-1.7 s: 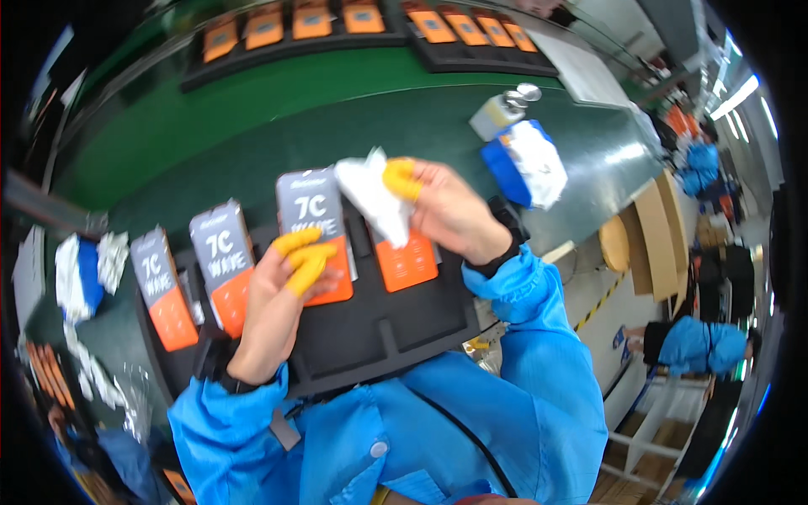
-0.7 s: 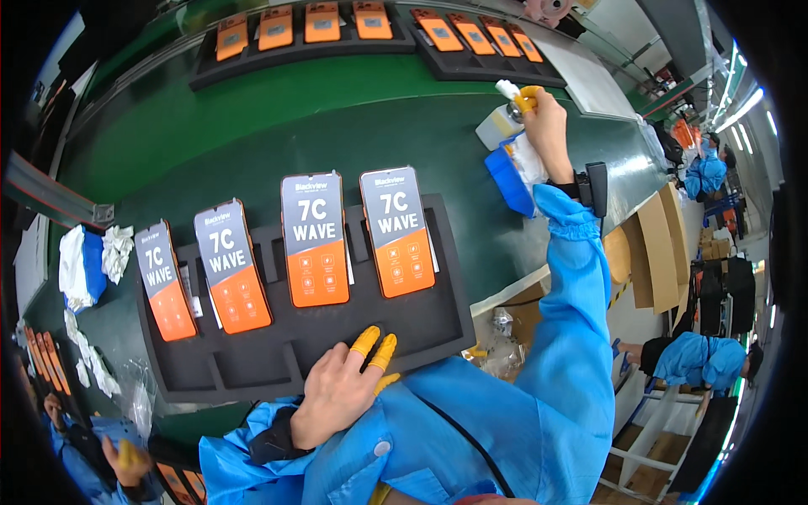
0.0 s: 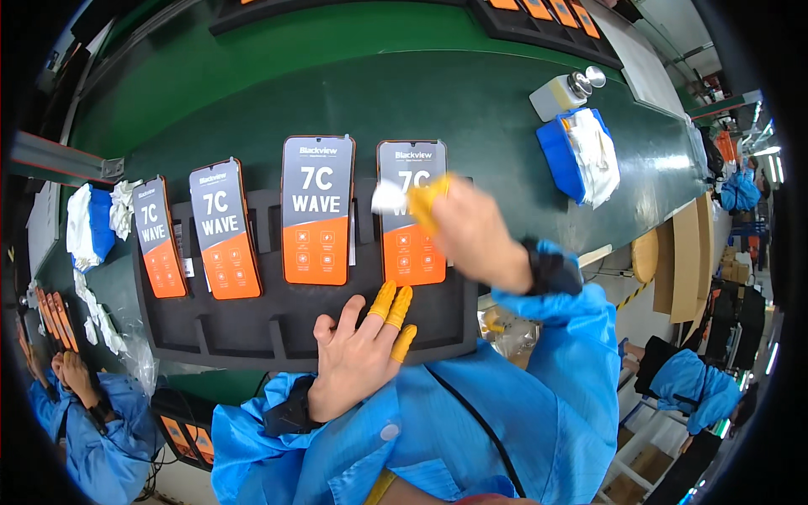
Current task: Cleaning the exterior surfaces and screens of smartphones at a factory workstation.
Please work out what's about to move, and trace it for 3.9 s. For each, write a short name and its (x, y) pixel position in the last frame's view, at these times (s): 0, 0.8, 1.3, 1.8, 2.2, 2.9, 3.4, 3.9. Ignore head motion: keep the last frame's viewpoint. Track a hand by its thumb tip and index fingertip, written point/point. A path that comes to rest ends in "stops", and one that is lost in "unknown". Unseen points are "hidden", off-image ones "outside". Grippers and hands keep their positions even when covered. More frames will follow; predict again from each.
small white cleaning wipe: (391, 198) (404, 166) (385, 203) (374, 264) (418, 302) (303, 194) (327, 129) (285, 129)
left hand: (405, 335)/(392, 316) (401, 329)/(391, 320) (402, 330)/(388, 329) (397, 332)/(390, 323) (292, 311)/(286, 278) (324, 337)/(322, 315) (322, 332)/(320, 320) (329, 330)/(327, 319)
right hand: (428, 222)/(424, 206) (442, 196)/(427, 180) (422, 214)/(404, 201) (413, 261)/(391, 250) (449, 299)/(436, 292) (353, 211)/(329, 200) (360, 159)/(347, 144) (320, 137)/(306, 123)

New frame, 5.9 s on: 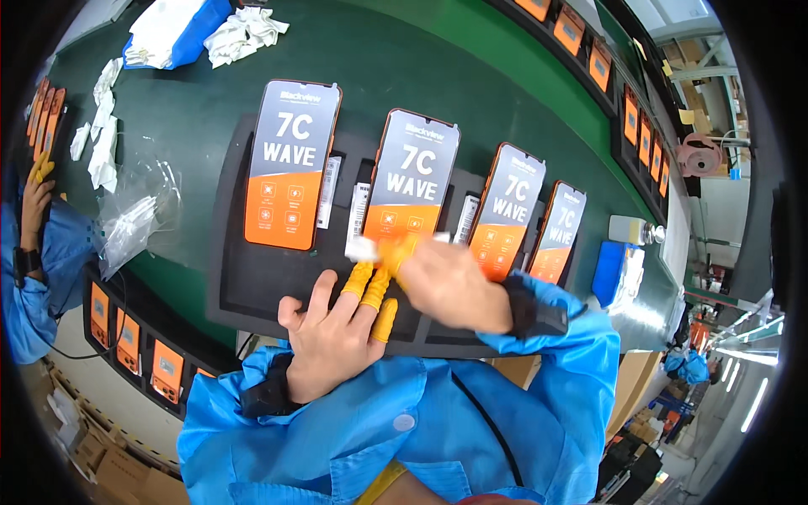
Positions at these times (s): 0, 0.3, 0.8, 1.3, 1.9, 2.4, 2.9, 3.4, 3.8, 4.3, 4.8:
small white cleaning wipe: (364, 250) (373, 124) (350, 219) (376, 256) (348, 197) (393, 277) (358, 116) (270, 197) (278, 244) (275, 188) (247, 180)
left hand: (381, 304)/(368, 295) (375, 305)/(363, 294) (378, 303)/(363, 297) (378, 299)/(365, 300) (377, 298)/(365, 297) (361, 300)/(367, 283) (272, 284)/(268, 251) (295, 306)/(286, 283) (296, 304)/(288, 282) (296, 303)/(287, 284) (294, 290)/(283, 271)
right hand: (416, 234)/(408, 219) (405, 168)/(401, 154) (394, 231)/(382, 215) (416, 260)/(405, 246) (389, 211)/(375, 195) (424, 278)/(419, 271) (391, 135)/(388, 112) (318, 192)/(308, 182) (320, 234)/(309, 223) (324, 193)/(310, 179) (293, 184)/(274, 174)

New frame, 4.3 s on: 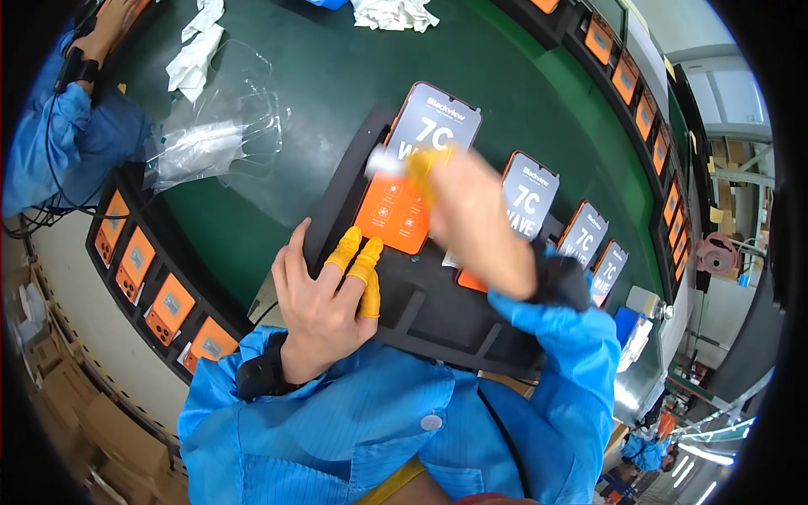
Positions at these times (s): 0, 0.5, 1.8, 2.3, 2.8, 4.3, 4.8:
small white cleaning wipe: (386, 163) (364, 145) (616, 308) (600, 335) stops
orange smartphone: (606, 276) (606, 276) (606, 276) (599, 297) (606, 298) (586, 277) (594, 290)
orange smartphone: (578, 242) (578, 242) (578, 242) (578, 242) (570, 250) stops
orange smartphone: (415, 168) (415, 168) (415, 168) (415, 168) (415, 168) (421, 129) (418, 121)
left hand: (361, 279)/(360, 258) (364, 266)/(364, 244) (301, 207)/(295, 180) (473, 261)/(481, 239) (535, 291)/(552, 261) (391, 192)/(383, 156) (382, 173)/(377, 134)
right hand: (428, 185)/(423, 168) (404, 166)/(393, 149) (599, 322)/(610, 319) (578, 303)/(602, 293) (573, 309)/(600, 300) (575, 300)/(585, 288) (531, 285)/(549, 259)

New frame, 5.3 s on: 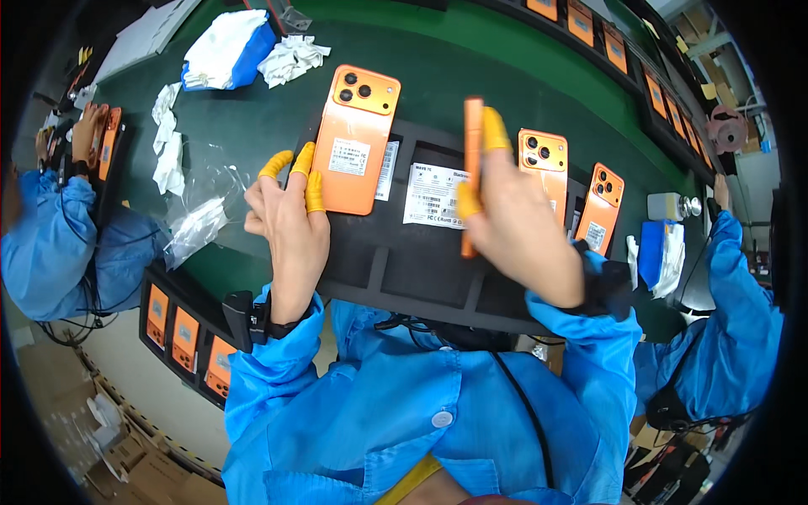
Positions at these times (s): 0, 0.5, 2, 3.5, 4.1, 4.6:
orange smartphone: (472, 177) (437, 181) (452, 161) stops
clear protective films: hidden hidden hidden (626, 175) (468, 159) (456, 179)
left hand: (309, 189)/(305, 156) (403, 248)/(403, 200) (545, 313)/(542, 300) (510, 298)/(506, 290) (462, 291)/(454, 294) (462, 273)/(448, 273)
right hand: (471, 194)/(487, 155) (485, 198)/(495, 180) (589, 260)/(588, 257) (672, 176)/(662, 168) (433, 230)/(441, 214) (474, 173)/(464, 180)

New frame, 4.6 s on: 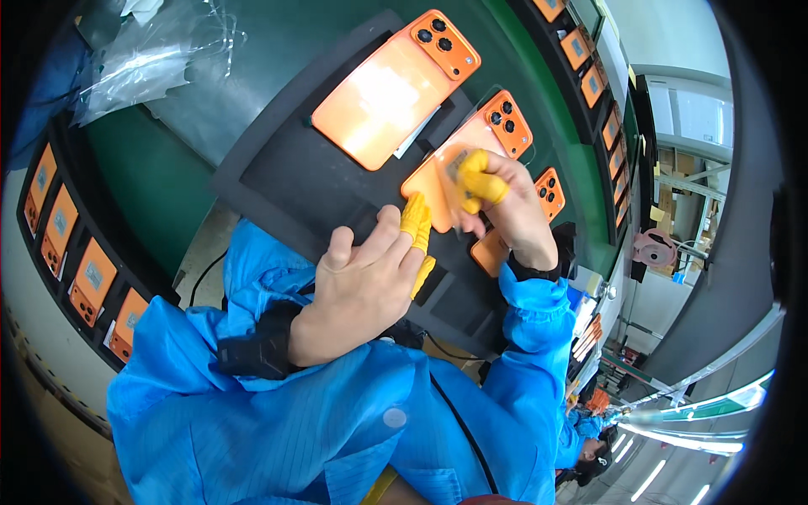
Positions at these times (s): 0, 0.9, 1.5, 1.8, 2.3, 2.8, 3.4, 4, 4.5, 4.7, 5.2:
small white cleaning wipe: (540, 304) (540, 304) (540, 304) (540, 304) (540, 304) (540, 304) (540, 304) (587, 304) (600, 270) (600, 261) (606, 272)
clear protective films: (454, 170) (433, 89) (434, 91) (436, 88) (546, 63) outside hidden hidden hidden hidden hidden
left hand: (412, 263)/(399, 258) (377, 245)/(369, 226) (327, 221)/(314, 207) (326, 204)/(311, 190) (330, 206)/(324, 187) (400, 269)/(429, 245) (394, 312)/(417, 299) (440, 294)/(473, 284) (436, 299)/(455, 289) (432, 299)/(450, 287) (450, 309)/(454, 298)
right hand: (476, 175)/(461, 175) (342, 135)/(359, 117) (321, 131)/(341, 117) (337, 122)/(351, 111) (604, 79)/(597, 81) (541, 482)/(544, 491) (519, 345)/(530, 343) (574, 308)/(581, 306) (589, 275)/(594, 272) (590, 270)/(595, 267) (596, 284)/(602, 279)

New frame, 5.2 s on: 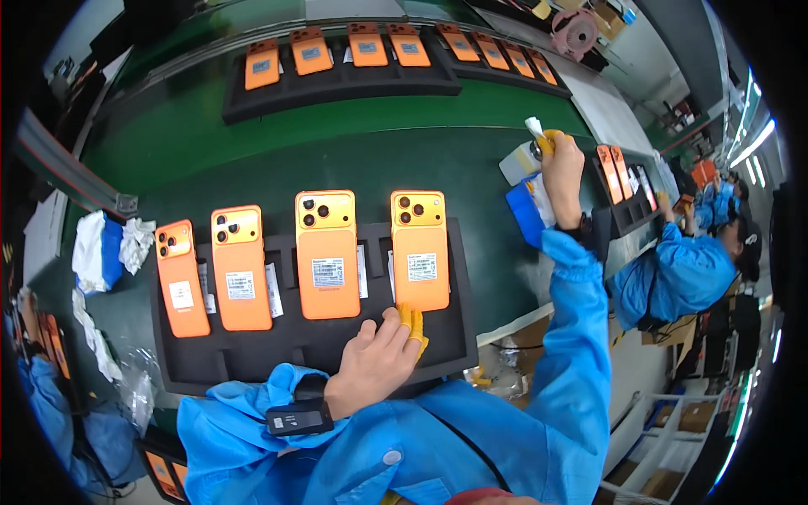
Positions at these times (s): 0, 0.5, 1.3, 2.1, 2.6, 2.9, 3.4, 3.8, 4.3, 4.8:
small white cleaning wipe: (535, 129) (396, 232) (409, 209) (400, 281) (404, 264) (378, 208) (409, 205) (404, 315) (394, 328) (306, 179)
left hand: (414, 347)/(404, 338) (412, 357)/(409, 347) (414, 360)/(408, 353) (413, 359)/(408, 352) (411, 360)/(407, 352) (407, 355)/(403, 349) (407, 353)/(403, 349) (403, 360)/(396, 353) (373, 360)/(367, 340) (330, 355)/(328, 327)
right hand: (546, 147)/(545, 136) (420, 229)/(416, 218) (433, 221)/(427, 210) (426, 264)/(422, 257) (431, 261)/(424, 247) (413, 213)/(401, 201) (433, 210)/(429, 198) (440, 309)/(426, 298) (427, 317)/(421, 313) (343, 192)/(338, 176)

